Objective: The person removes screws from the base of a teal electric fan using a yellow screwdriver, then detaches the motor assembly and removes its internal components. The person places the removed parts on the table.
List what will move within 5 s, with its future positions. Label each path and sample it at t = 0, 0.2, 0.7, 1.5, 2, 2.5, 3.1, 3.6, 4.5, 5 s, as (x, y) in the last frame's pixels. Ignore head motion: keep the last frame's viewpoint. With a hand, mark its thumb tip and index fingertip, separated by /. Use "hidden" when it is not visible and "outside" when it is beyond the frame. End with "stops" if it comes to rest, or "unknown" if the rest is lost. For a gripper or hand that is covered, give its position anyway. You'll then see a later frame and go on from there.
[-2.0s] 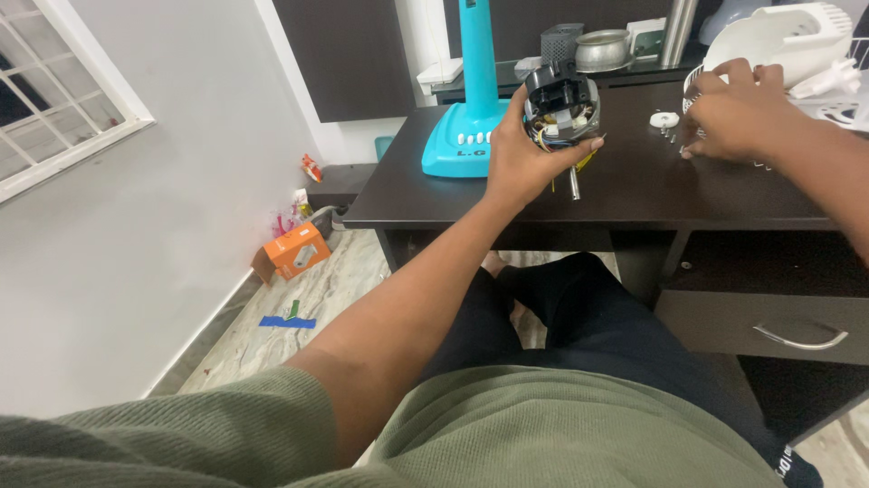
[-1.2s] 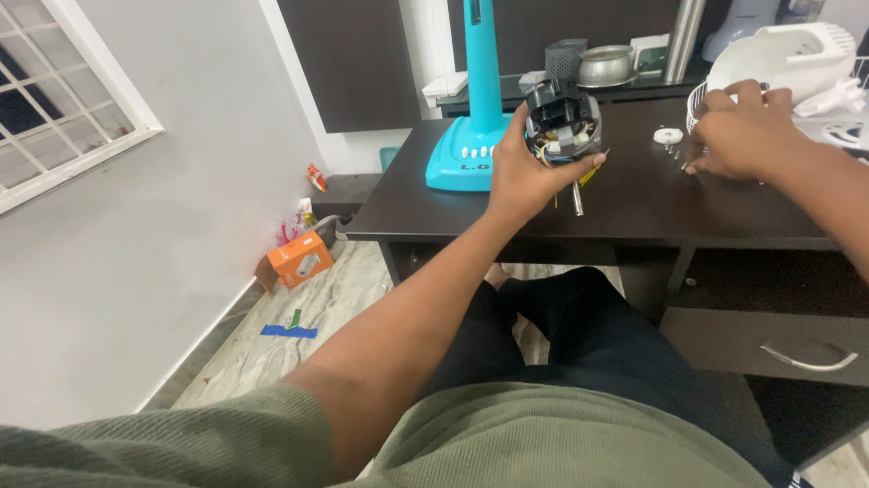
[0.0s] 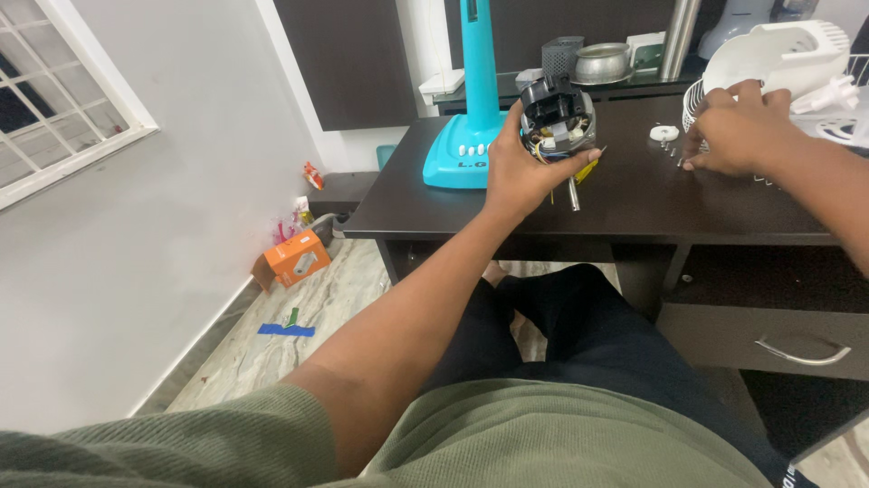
small silver screw: (684, 167) (683, 167) (660, 123) (600, 80) (597, 72) (594, 64) (595, 88) (595, 91) (591, 88) (591, 99)
left hand: (595, 156)/(549, 103) (594, 156)/(547, 102) (595, 155)/(550, 104) (592, 150)/(521, 78) (596, 156)/(516, 72) (602, 161)/(541, 75) (603, 162)/(545, 78) (599, 158)/(543, 76) (596, 153)/(541, 77) (598, 156)/(554, 79)
right hand: (686, 176)/(691, 163) (685, 175)/(690, 161) (670, 104)/(676, 107) (606, 83)/(595, 68) (592, 97)/(557, 81) (604, 68)/(592, 62) (611, 80)/(615, 69) (608, 89)/(615, 83) (602, 91)/(605, 77) (603, 100)/(598, 83)

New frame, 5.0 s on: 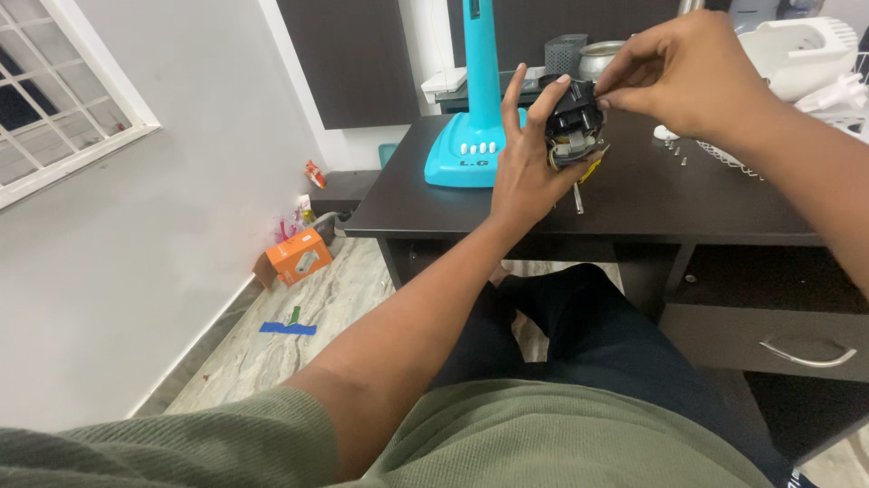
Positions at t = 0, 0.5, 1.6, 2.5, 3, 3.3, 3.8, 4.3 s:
black and silver fan motor: (574, 125) (574, 123) (568, 122) (565, 120) (564, 122) (565, 122) (560, 114) (574, 107)
yellow screwdriver: (592, 169) (592, 169) (592, 169) (592, 169) (592, 169) (592, 169) (603, 163) (642, 156)
left hand: (603, 157)/(559, 79) (597, 158)/(558, 77) (598, 155)/(552, 76) (597, 153)/(548, 74) (597, 154)/(547, 74) (597, 152)/(547, 74) (592, 144)/(537, 67) (603, 140)/(558, 61)
right hand: (609, 100)/(603, 83) (609, 100)/(601, 83) (602, 100)/(592, 87) (594, 102)/(590, 87) (591, 104)/(592, 90) (594, 102)/(600, 91) (595, 179)/(595, 162) (648, 150)/(645, 143)

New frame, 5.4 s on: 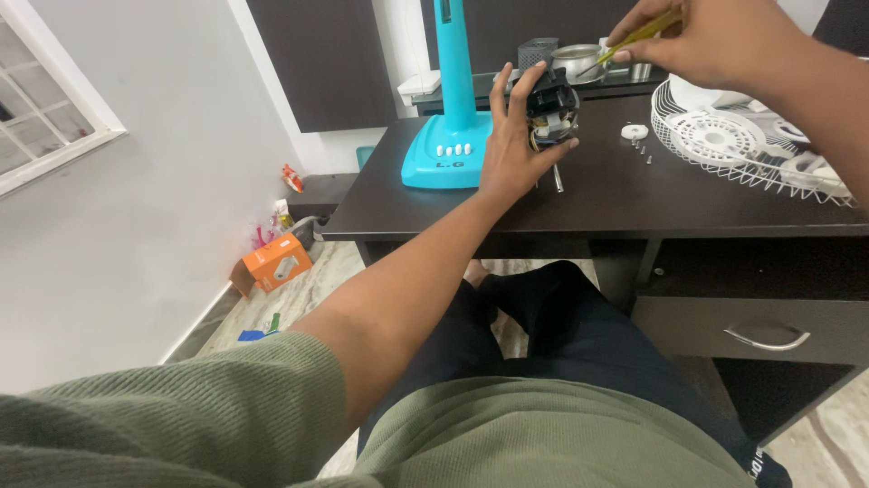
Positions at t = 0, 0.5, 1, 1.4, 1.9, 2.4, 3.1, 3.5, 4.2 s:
yellow screwdriver: (638, 37) (630, 43) (626, 42) (623, 48) (619, 49) (617, 57) (626, 40) (629, 45) (621, 54)
right hand: (621, 57)/(620, 41) (604, 54)/(619, 37) (616, 57)/(624, 42) (606, 53)/(631, 40) (623, 42)/(650, 25) (624, 45)/(646, 29) (615, 53)/(634, 33) (620, 58)/(631, 29) (631, 76)/(628, 37)

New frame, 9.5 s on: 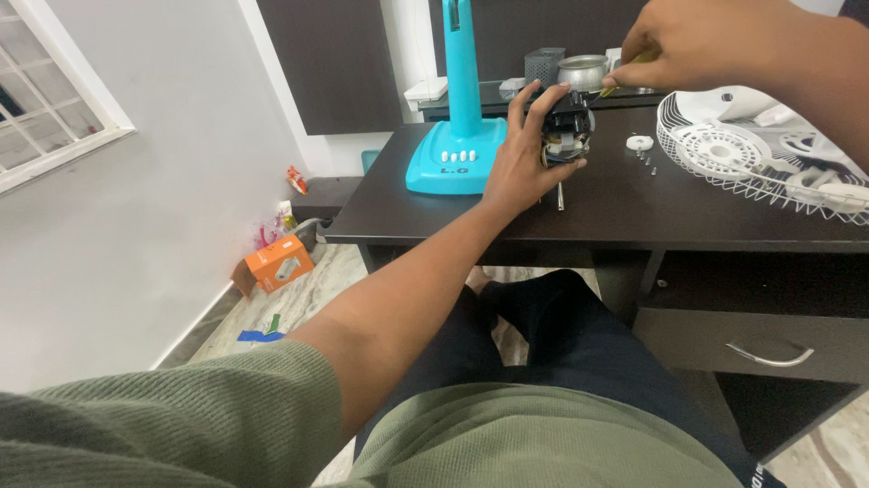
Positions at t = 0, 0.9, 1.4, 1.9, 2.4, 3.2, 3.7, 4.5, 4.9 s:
yellow screwdriver: (630, 68) (629, 65) (626, 70) (625, 74) (623, 73) (622, 67) (626, 117) (631, 187) (626, 192)
left hand: (582, 168)/(562, 87) (583, 168)/(565, 85) (582, 166)/(565, 84) (579, 168)/(562, 84) (582, 166)/(540, 80) (581, 167)/(553, 97) (580, 169)/(552, 97) (579, 164)/(547, 97) (581, 160)/(546, 93)
right hand: (621, 81)/(639, 52) (620, 89)/(639, 69) (619, 95)/(625, 75) (620, 95)/(618, 71) (616, 98)/(619, 74) (610, 96)/(616, 72) (612, 98)/(619, 81) (628, 202)/(634, 180) (671, 191)/(658, 175)

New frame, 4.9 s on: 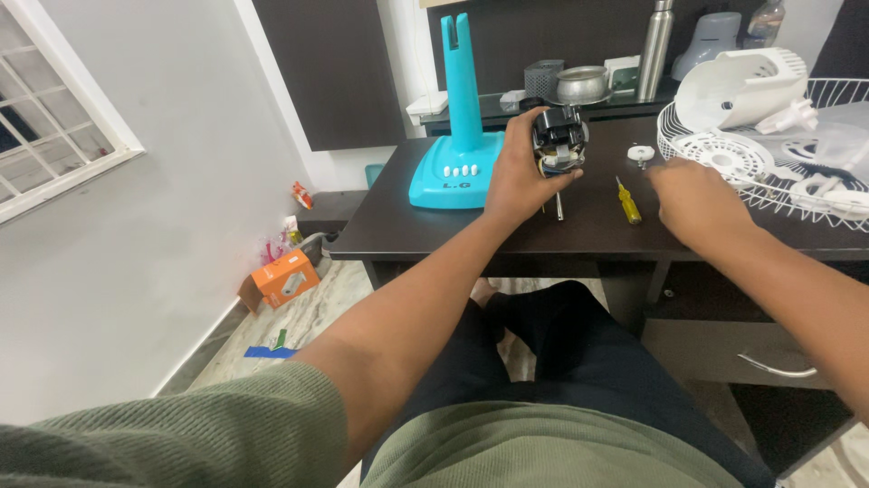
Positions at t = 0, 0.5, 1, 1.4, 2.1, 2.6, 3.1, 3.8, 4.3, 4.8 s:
small silver screw: (650, 184) (650, 184) (648, 187) (647, 196) (641, 195) (645, 191) (642, 186) (619, 126) (582, 127) (582, 136)
right hand: (672, 202)/(658, 186) (672, 182)/(660, 175) (660, 192)/(645, 182) (656, 197)/(645, 185) (641, 198)/(643, 193) (651, 195)/(643, 181) (656, 198)/(642, 182) (623, 137)/(619, 118) (589, 135)/(584, 118) (586, 145)/(584, 124)

